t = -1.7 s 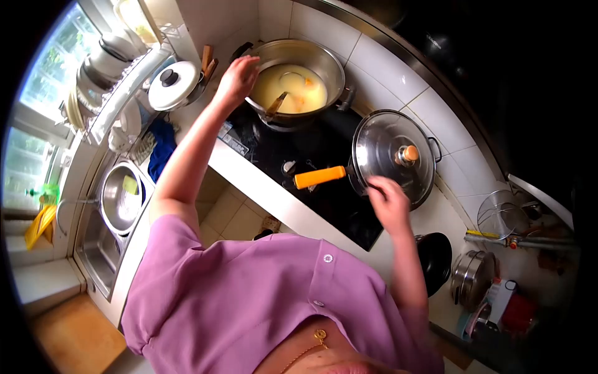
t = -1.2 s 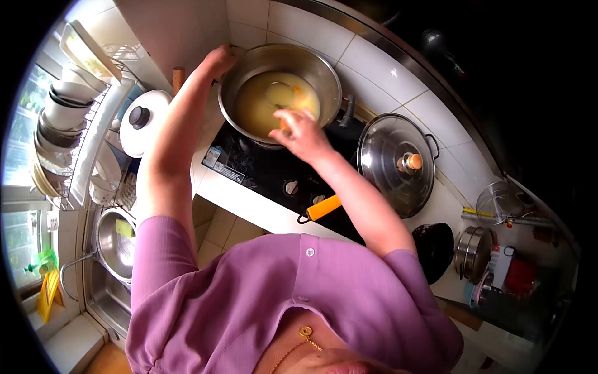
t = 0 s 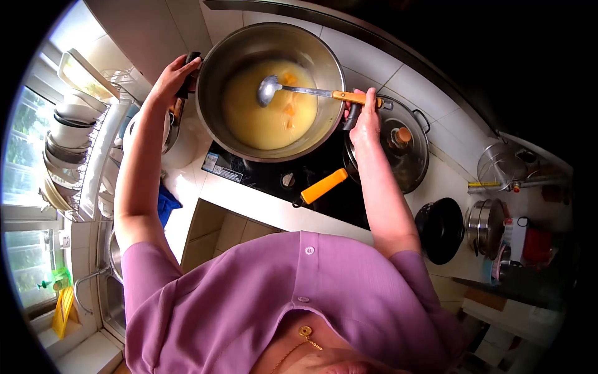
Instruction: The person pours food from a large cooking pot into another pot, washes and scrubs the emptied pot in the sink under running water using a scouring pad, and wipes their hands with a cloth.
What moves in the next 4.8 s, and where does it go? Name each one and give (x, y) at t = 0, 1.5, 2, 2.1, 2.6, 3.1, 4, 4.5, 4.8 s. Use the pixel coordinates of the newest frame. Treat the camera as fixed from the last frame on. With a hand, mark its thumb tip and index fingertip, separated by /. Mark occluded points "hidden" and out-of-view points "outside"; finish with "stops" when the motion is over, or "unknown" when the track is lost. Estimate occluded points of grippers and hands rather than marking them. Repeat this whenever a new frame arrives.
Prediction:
large steel cooking pot with black handles: (270, 93) (396, 268) (379, 259) (378, 259) (379, 258) (382, 260) stops
metal ladle with wooden handle: (316, 93) (426, 278) (414, 263) (412, 261) (421, 261) (441, 279) (455, 292) (455, 292) (432, 267)
left hand: (198, 57)/(200, 60) (375, 299)/(371, 288) (353, 293)/(350, 286) (353, 295)/(349, 288) (352, 295)/(348, 293) unknown
right hand: (374, 89)/(355, 92) (444, 245)/(438, 241) (424, 223)/(418, 221) (421, 220)/(415, 218) (417, 211)/(411, 210) (425, 238)/(422, 231) (427, 253)/(428, 243) (427, 283)/(426, 271) (421, 234)/(412, 230)

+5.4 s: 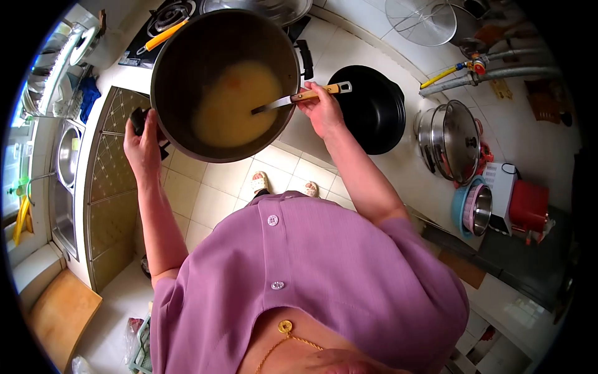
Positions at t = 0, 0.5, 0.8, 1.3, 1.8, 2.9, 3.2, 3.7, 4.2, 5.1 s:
large steel cooking pot with black handles: (225, 86) (336, 58) (379, 65) (392, 74) (402, 74) (431, 96) (445, 103) (451, 109) (442, 95) (435, 87)
metal ladle with wooden handle: (293, 99) (407, 111) (438, 116) (452, 131) (476, 144) (473, 176) (477, 175) (483, 212) (491, 158) (466, 210)
left hand: (152, 111)/(152, 114) (250, 23)/(247, 22) (322, 13)/(316, 11) (364, 21)/(354, 15) (389, 25)/(374, 13) (427, 65)/(414, 41) (436, 85)/(429, 61) (439, 93)/(435, 73) (434, 61)/(414, 48) (420, 48)/(401, 41)
right hand: (314, 84)/(305, 85) (404, 93)/(392, 88) (437, 99)/(423, 91) (430, 113)/(426, 106) (432, 132)/(436, 126) (422, 161)/(419, 158) (436, 153)/(433, 150) (422, 188)/(422, 185) (462, 137)/(472, 138) (413, 185)/(413, 184)

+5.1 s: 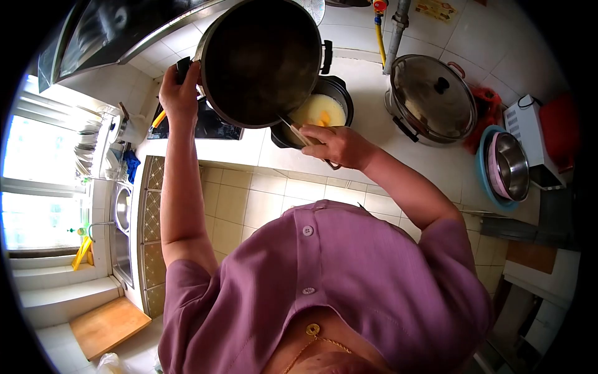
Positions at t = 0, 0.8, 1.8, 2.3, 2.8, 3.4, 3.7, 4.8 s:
large steel cooking pot with black handles: (259, 62) (270, 62) (267, 61) (274, 62) (276, 63) (282, 61) (274, 60) (270, 64)
metal ladle with wooden handle: (295, 131) (297, 88) (314, 71) (309, 95) (299, 120) (305, 105) (330, 124) (331, 129)
left hand: (196, 65)/(193, 70) (207, 58)/(201, 58) (218, 57)/(204, 53) (226, 64)/(212, 59) (228, 64)/(214, 57) (256, 80)/(243, 67) (256, 86)/(244, 74) (250, 83)/(235, 70)
right hand: (314, 150)/(305, 148) (313, 116)/(305, 109) (332, 106)/(323, 101) (330, 127)/(324, 125) (324, 143)/(325, 143) (331, 140)/(318, 122) (363, 156)/(357, 157) (361, 163)/(357, 163)

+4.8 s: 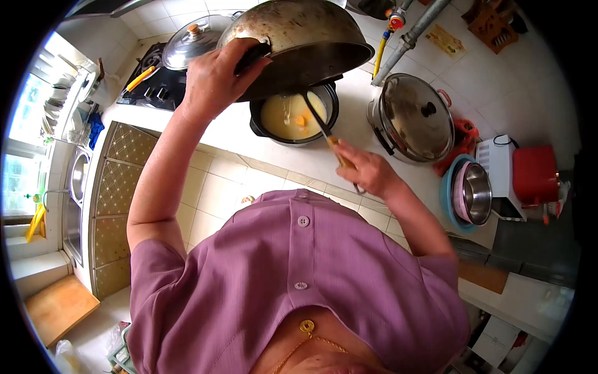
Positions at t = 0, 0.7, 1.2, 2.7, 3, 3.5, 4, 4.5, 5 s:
large steel cooking pot with black handles: (295, 50) (300, 56) (299, 52) (296, 44) (290, 46) (297, 51) (283, 38) (293, 45) (289, 48)
metal ladle with wooden handle: (324, 129) (316, 104) (330, 139) (310, 107) (325, 116) (326, 129) (310, 115) (318, 112) (331, 124)
left hand: (265, 63)/(256, 44) (261, 51)/(246, 32) (255, 46)/(238, 29) (249, 34)/(227, 20) (247, 41)/(228, 26) (249, 35)/(227, 21) (228, 21)/(206, 12) (247, 39)/(225, 24) (246, 47)/(224, 33)
right hand: (346, 168)/(343, 167) (332, 139)/(324, 133) (350, 175)/(351, 178) (322, 140)/(320, 132) (341, 154)/(341, 154) (338, 162)/(340, 167) (318, 150)/(311, 137) (328, 145)/(321, 130) (342, 163)/(337, 161)

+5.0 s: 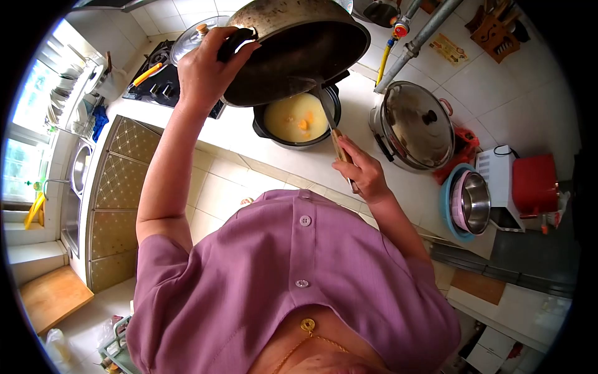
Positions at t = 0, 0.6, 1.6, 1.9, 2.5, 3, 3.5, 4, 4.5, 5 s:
large steel cooking pot with black handles: (294, 50) (285, 51) (227, 69) (168, 91) (74, 189) (56, 233) (52, 236) (57, 232) stops
metal ladle with wooden handle: (332, 125) (346, 122) (333, 111) (314, 109) (248, 136) hidden hidden hidden hidden hidden
left hand: (253, 47)/(233, 33) (243, 50)/(220, 37) (162, 75)/(161, 76) (117, 130)/(121, 131) (66, 216)/(69, 217) (53, 264)/(55, 265) (49, 261)/(50, 261) (54, 249)/(56, 250) stops
right hand: (341, 166)/(336, 163) (358, 143)/(361, 139) (352, 123)/(353, 121) (343, 117)/(345, 118) (207, 180)/(214, 176) unknown

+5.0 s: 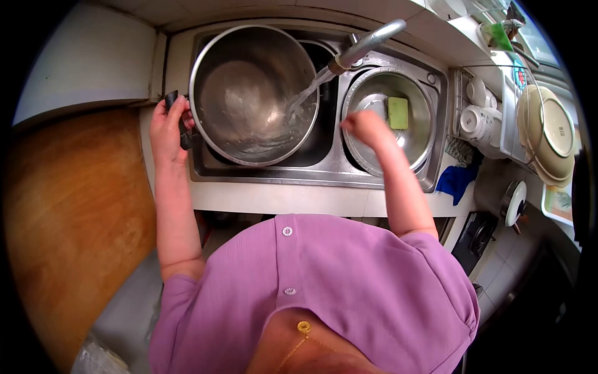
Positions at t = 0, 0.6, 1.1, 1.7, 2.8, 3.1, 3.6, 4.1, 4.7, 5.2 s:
large steel cooking pot with black handles: (253, 95) (241, 72) (257, 88) (263, 103) (260, 99) (261, 97) stops
dark scouring pad: hidden hidden (292, 144) (285, 90) (230, 130) (291, 97) (271, 90) (256, 107) (219, 93) (270, 61)
left hand: (179, 98)/(179, 98) (162, 80)/(161, 78) (192, 94)/(190, 93) (222, 111)/(211, 107) (222, 104)/(210, 98) (222, 105)/(212, 101) (218, 104)/(209, 102) (218, 103)/(209, 101) (217, 100)/(208, 97) (221, 100)/(211, 97)
right hand: (345, 126)/(348, 126) (266, 117)/(259, 110) (307, 148)/(297, 138) (286, 96)/(285, 90) (231, 134)/(223, 125) (289, 111)/(285, 104) (262, 100)/(262, 89) (249, 116)/(250, 105) (220, 100)/(217, 88) (275, 57)/(285, 59)

